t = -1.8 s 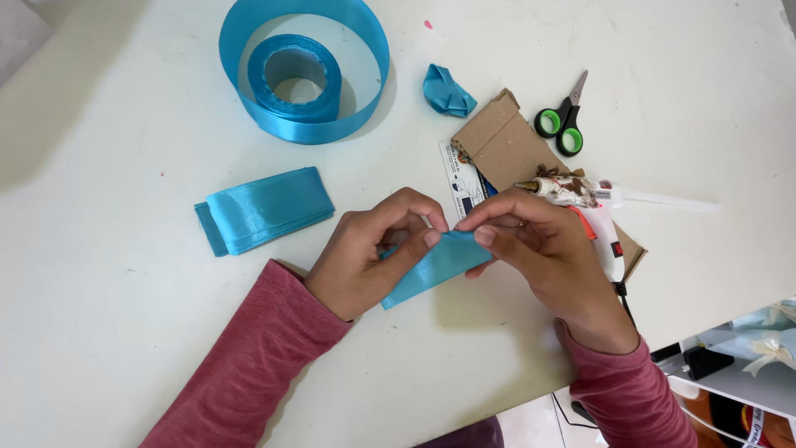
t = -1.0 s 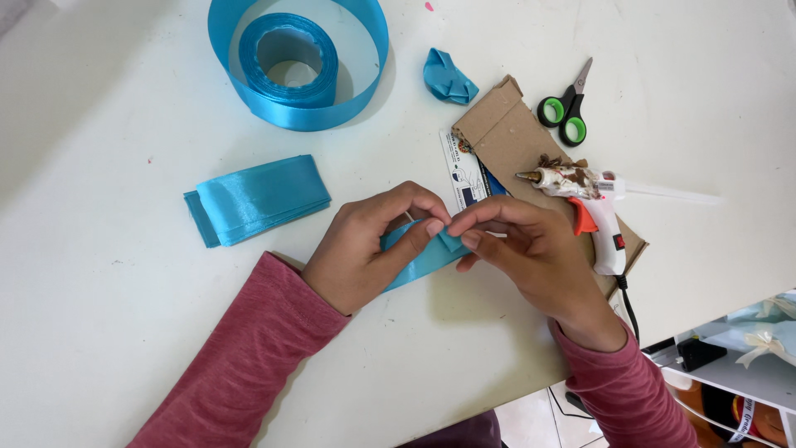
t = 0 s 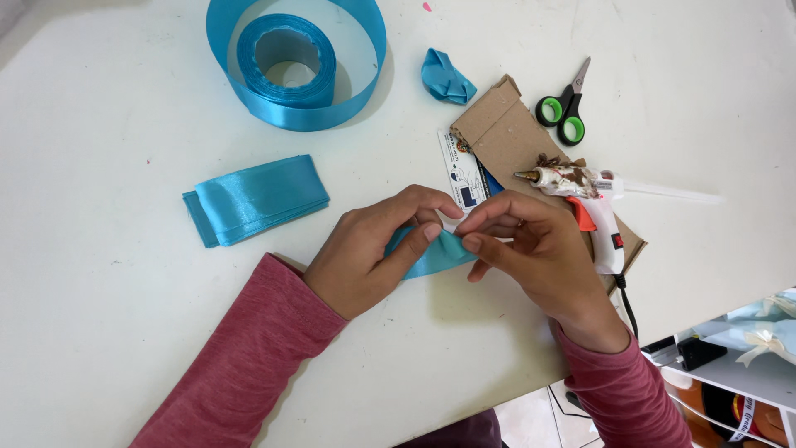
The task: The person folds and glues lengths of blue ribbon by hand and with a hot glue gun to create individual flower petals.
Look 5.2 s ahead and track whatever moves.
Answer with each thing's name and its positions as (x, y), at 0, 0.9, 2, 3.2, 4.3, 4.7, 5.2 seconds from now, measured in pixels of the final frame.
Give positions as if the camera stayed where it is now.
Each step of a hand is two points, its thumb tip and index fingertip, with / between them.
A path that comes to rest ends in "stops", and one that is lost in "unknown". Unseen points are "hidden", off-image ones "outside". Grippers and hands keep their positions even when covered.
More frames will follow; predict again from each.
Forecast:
white hot glue gun: (588, 197) (588, 197) (588, 197) (588, 197) (588, 197) (590, 196) (621, 223)
left hand: (435, 227)/(457, 215) (437, 234)/(454, 213) (438, 234)/(450, 213) (433, 217)/(440, 206) (436, 219)/(444, 210) (436, 221)/(447, 204) (432, 219)/(441, 211)
right hand: (467, 239)/(466, 231) (458, 248)/(462, 235) (459, 245)/(473, 209) (660, 256)/(651, 242) outside (565, 226)/(609, 217) (581, 264)/(634, 270)

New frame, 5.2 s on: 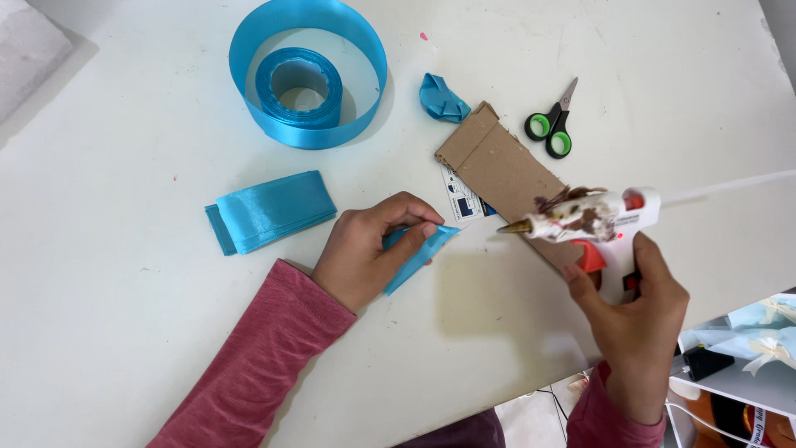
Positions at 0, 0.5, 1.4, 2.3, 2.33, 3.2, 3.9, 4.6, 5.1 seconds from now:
blue ribbon piece folded into a petal: (419, 254) (415, 254) (414, 255) (412, 254) (412, 254) (411, 256) (411, 256) (414, 240) (411, 240)
white hot glue gun: (603, 229) (565, 235) (554, 232) (548, 238) (547, 238) (550, 239) (554, 236) (571, 205) (571, 205)
left hand: (430, 228)/(439, 220) (430, 229)/(432, 224) (432, 231)/(430, 225) (428, 224)/(432, 218) (428, 224)/(432, 218) (428, 223)/(431, 219) (428, 224)/(431, 221) (426, 215)/(430, 205) (424, 211)/(426, 201)
right hand: (571, 268)/(621, 273) (537, 272)/(581, 291) (535, 264)/(568, 279) (529, 274)/(563, 292) (528, 274)/(562, 292) (531, 269)/(566, 291) (533, 270)/(567, 286) (535, 231)/(565, 208) (454, 210)/(443, 205)

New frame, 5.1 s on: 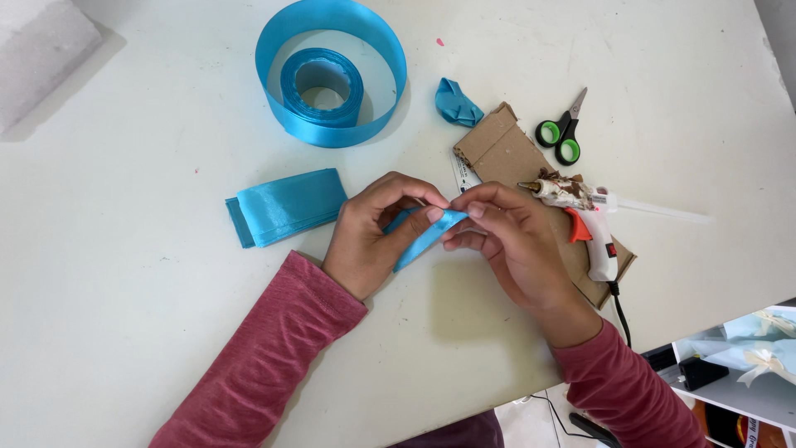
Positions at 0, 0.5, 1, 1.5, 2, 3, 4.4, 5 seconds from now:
blue ribbon piece folded into a petal: (427, 236) (424, 250) (426, 253) (427, 256) (430, 250) (425, 247) (423, 231) (426, 240)
left hand: (442, 208)/(444, 199) (451, 223)/(450, 206) (443, 223)/(452, 210) (441, 223)/(453, 208) (447, 237)/(457, 193) (429, 227)/(451, 178) (441, 233)/(443, 199) (442, 248)/(452, 204)
right hand: (468, 210)/(457, 204) (459, 228)/(454, 214) (450, 238)/(455, 216) (447, 236)/(459, 214) (451, 230)/(467, 213) (449, 233)/(461, 216) (462, 226)/(482, 218) (452, 236)/(466, 213)

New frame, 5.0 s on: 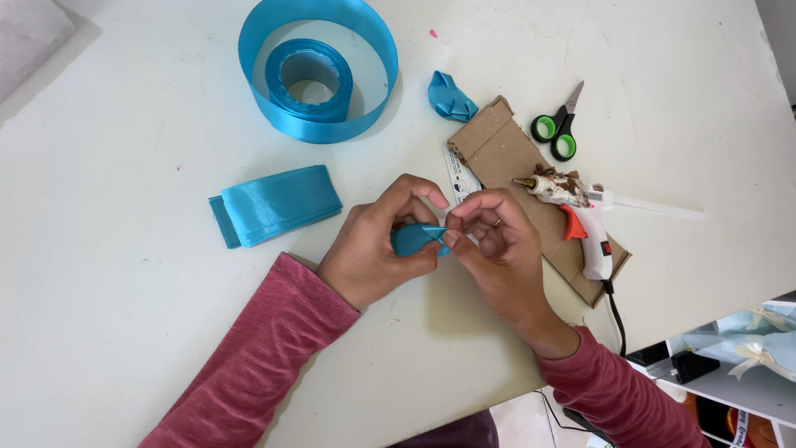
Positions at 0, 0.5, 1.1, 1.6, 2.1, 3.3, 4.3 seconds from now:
blue ribbon piece folded into a petal: (418, 239) (424, 228) (440, 210) (439, 218) (440, 217) (441, 222) (443, 225)
left hand: (434, 247)/(444, 202) (437, 239)/(442, 190) (415, 199)/(413, 165) (432, 211)/(426, 176) (431, 209)/(427, 179) (432, 212)/(430, 184) (436, 215)/(432, 186)
right hand: (444, 234)/(459, 210) (468, 217)/(494, 203) (494, 208)/(517, 198) (463, 225)/(486, 199) (463, 226)/(482, 196) (470, 232)/(483, 197) (469, 235)/(487, 215)

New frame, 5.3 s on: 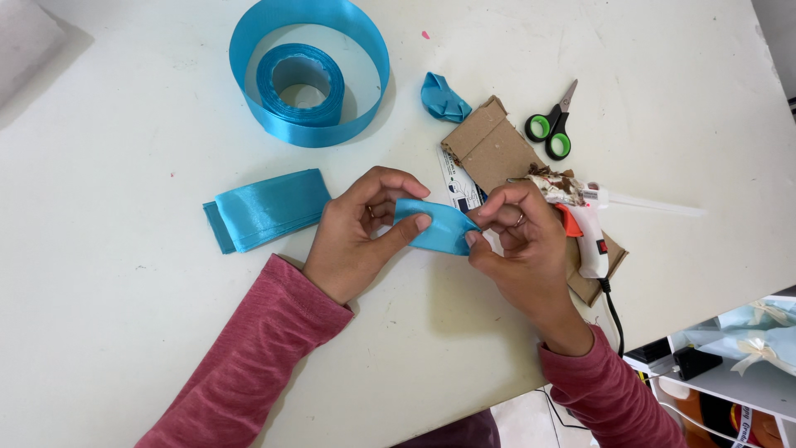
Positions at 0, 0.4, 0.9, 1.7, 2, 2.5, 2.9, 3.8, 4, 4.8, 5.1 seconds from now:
blue ribbon piece folded into a petal: (438, 228) (437, 230) (428, 239) (426, 254) (426, 254) (424, 256) (423, 258) (427, 247) (428, 250) (426, 247) (428, 243)
white hot glue gun: (577, 204) (577, 204) (577, 204) (582, 223) (565, 223) (559, 223) (554, 224) (568, 219) stops
left hand: (429, 218)/(424, 189) (426, 218)/(420, 193) (429, 221)/(434, 208) (431, 229)/(426, 218) (431, 231)/(424, 222) (432, 232)/(428, 220) (432, 234)/(429, 222) (425, 220)/(428, 207) (427, 222)/(430, 211) (419, 215)/(425, 202) (415, 217)/(416, 204)
right hand: (467, 238)/(484, 214) (543, 219)/(547, 212) (576, 260)/(604, 242) (549, 269)/(589, 256) (536, 264)/(566, 266) (534, 262)/(556, 252) (530, 264)/(558, 259) (568, 247)/(621, 217) (492, 237)/(474, 173) outside/(793, 233) (456, 223)/(453, 193)

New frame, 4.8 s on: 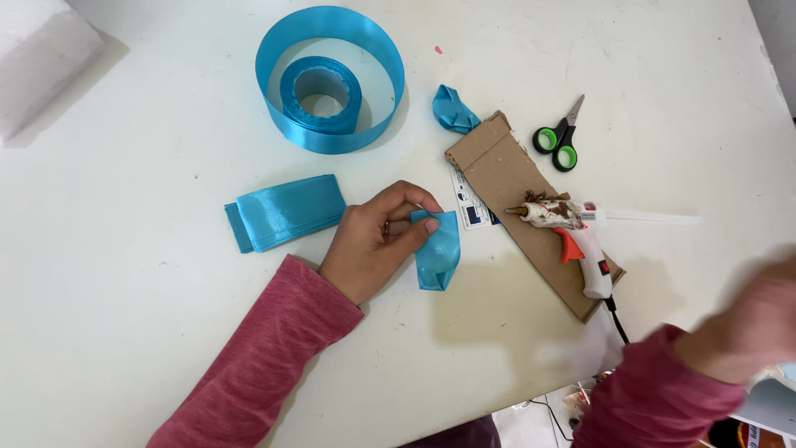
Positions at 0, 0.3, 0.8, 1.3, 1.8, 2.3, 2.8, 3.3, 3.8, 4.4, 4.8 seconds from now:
left hand: (432, 219)/(438, 207) (428, 221)/(429, 208) (429, 224)/(435, 211) (437, 228)/(438, 204) (435, 230)/(440, 203) (436, 235)/(442, 204) (434, 238)/(441, 211) (442, 241)/(447, 207) (435, 237)/(447, 199) (436, 227)/(444, 167) (436, 235)/(433, 170)
right hand: outside/(795, 245) (468, 228)/(465, 200) (452, 232)/(453, 225) (445, 244)/(451, 230) (445, 244)/(449, 228) (447, 245)/(450, 224) (450, 238)/(451, 221) (450, 239)/(455, 223) (450, 237)/(454, 221) (451, 236)/(455, 215) (460, 234)/(467, 225)

